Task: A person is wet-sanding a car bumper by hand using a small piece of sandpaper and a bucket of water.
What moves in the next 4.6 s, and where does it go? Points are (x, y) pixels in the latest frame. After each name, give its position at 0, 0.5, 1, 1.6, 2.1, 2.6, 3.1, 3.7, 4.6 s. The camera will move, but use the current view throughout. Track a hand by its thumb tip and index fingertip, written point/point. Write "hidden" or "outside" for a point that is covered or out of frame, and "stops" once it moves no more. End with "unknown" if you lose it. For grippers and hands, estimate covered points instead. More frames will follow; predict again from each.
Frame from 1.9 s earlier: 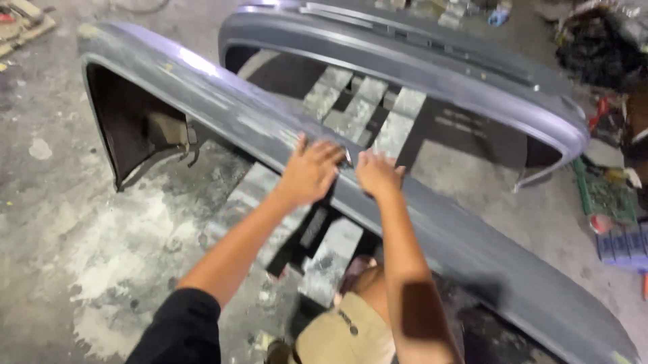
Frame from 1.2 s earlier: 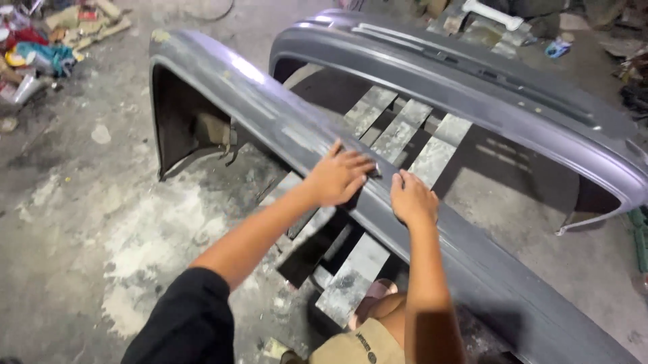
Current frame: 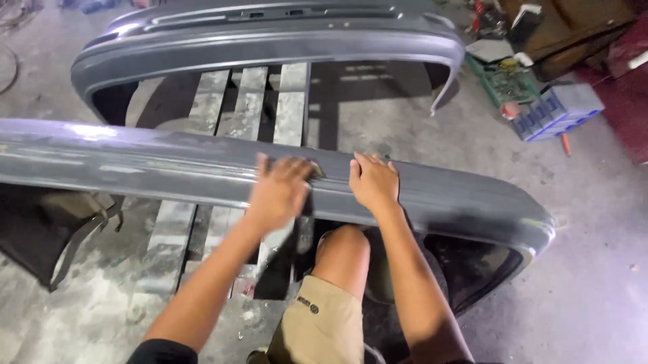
small dark piece of sandpaper: (312, 170) (379, 181) (305, 161) (397, 178) (473, 197) (406, 191) (461, 200) (475, 206) (437, 196)
left hand: (298, 179)/(302, 164) (378, 194)/(383, 178) (305, 174)/(309, 162) (394, 189)/(401, 176) (463, 204)/(470, 191) (395, 199)/(411, 187) (453, 207)/(461, 198) (466, 220)/(478, 202) (424, 222)/(441, 190)
right hand: (355, 163)/(358, 157) (416, 186)/(408, 172) (448, 244)/(455, 232) (454, 303)/(453, 294) (449, 302)/(446, 293) (448, 305)/(444, 298) (446, 312)/(444, 306) (446, 317)/(444, 310) (451, 319)/(447, 313)

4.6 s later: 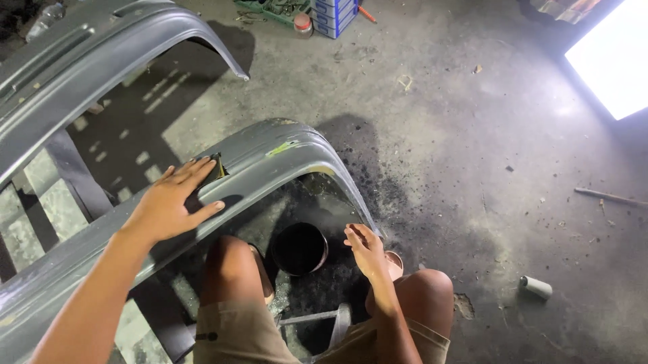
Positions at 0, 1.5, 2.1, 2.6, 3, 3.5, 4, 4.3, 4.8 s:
small dark piece of sandpaper: (213, 169) (320, 135) (310, 130) (302, 125) (295, 122) (283, 128) (284, 132) (289, 129) (290, 133)
left hand: (220, 200)/(215, 160) (320, 137)/(326, 124) (264, 175)/(256, 146) (269, 183)/(244, 143) (271, 182)/(244, 148) (275, 183)/(249, 144) stops
right hand: (349, 230)/(348, 227) (354, 210)/(358, 196) (315, 122)/(311, 108) (281, 144)/(272, 141) (293, 132)/(289, 130) (285, 136)/(290, 147) (279, 137)/(281, 143) (298, 132)/(298, 133) (303, 139)/(301, 137)

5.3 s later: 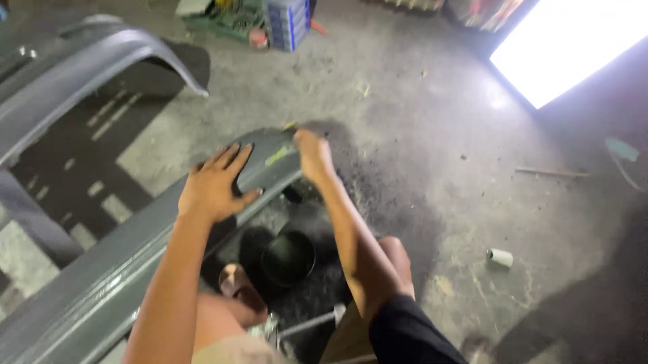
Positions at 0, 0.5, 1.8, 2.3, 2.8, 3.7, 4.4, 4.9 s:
small dark piece of sandpaper: (292, 128) (287, 135) hidden hidden hidden hidden (341, 186) (388, 232)
left hand: (257, 195)/(246, 148) (263, 192)/(250, 147) (270, 187)/(209, 149) (123, 292)/(54, 254) (141, 284)/(62, 250) (174, 270)/(123, 214) (234, 224)/(229, 179) (287, 180)/(281, 142)
right hand: (296, 137)/(294, 135) (301, 153)/(298, 140) (259, 139)/(264, 139) (126, 250)/(122, 229) (135, 246)/(126, 231) (180, 253)/(159, 225) (347, 200)/(338, 186) (401, 235)/(391, 233)

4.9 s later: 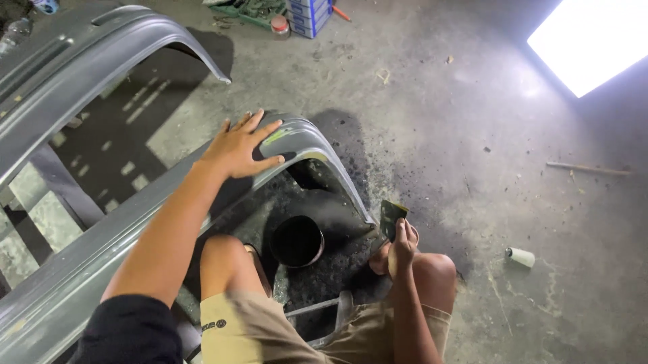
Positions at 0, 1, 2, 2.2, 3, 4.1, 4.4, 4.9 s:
small dark piece of sandpaper: (392, 217) (377, 204) (325, 132) (324, 126) (325, 139) (371, 161) (356, 183) (348, 168)
left hand: (281, 160)/(278, 123) (301, 150)/(304, 117) (290, 120)/(286, 117) (284, 108)/(284, 113) (276, 115)/(280, 104) (306, 152)/(296, 118) (308, 152)/(295, 120) (312, 147)/(300, 117)
right hand: (404, 221)/(395, 219) (378, 212)/(378, 198) (318, 150)/(317, 129) (307, 147)/(318, 118) (300, 162)/(320, 136) (378, 170)/(374, 160) (355, 186)/(353, 175) (344, 168)/(340, 159)

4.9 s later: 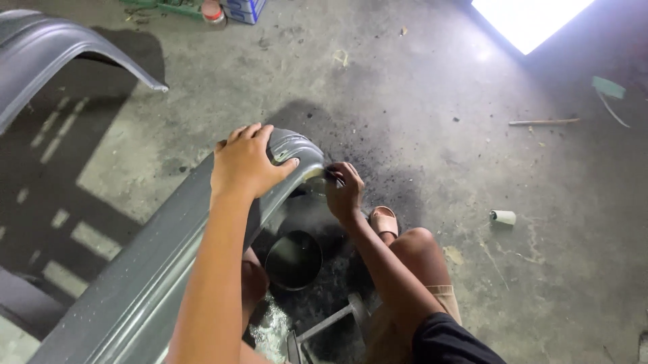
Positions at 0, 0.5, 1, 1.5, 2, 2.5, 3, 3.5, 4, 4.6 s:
small dark piece of sandpaper: (332, 176) (326, 167) (315, 161) (298, 160) (286, 160) (285, 160) (311, 151) (309, 166) (282, 187) (341, 183)
left hand: (292, 164)/(268, 129) (277, 127)/(271, 128) (270, 126)/(261, 130) (267, 120)/(259, 129) (248, 112)/(260, 121) (247, 110)/(257, 120) (260, 117)/(256, 122) (267, 122)/(255, 129) (263, 120)/(250, 127) (266, 125)/(254, 128)
right hand: (328, 177)/(323, 168) (322, 174)/(316, 173) (313, 179)/(303, 174) (305, 174)/(296, 168) (290, 178)/(276, 164) (295, 179)/(286, 161) (312, 179)/(301, 167) (303, 184)/(294, 184) (285, 201)/(276, 194) (340, 188)/(335, 177)

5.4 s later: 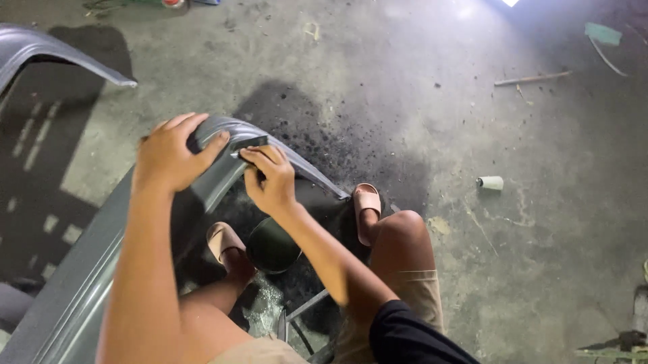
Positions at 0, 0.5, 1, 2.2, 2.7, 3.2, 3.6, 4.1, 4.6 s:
small dark piece of sandpaper: (252, 146) (266, 150) (279, 164) (261, 153) (274, 162) (296, 159) (297, 159) (279, 162) (267, 148)
left hand: (225, 140)/(203, 119) (230, 155)/(210, 123) (232, 150)/(210, 126) (225, 138)/(212, 125) (220, 133)/(213, 123) (217, 127)/(214, 119) (221, 125)/(212, 111) (221, 122)/(207, 106) (223, 121)/(208, 103)
right hand: (257, 165)/(244, 156) (265, 158)/(259, 161) (278, 163)/(273, 166) (267, 156)/(265, 166) (275, 161)/(271, 167) (295, 161)/(292, 164) (297, 162)/(292, 164) (280, 158)/(276, 165) (273, 158)/(269, 165)

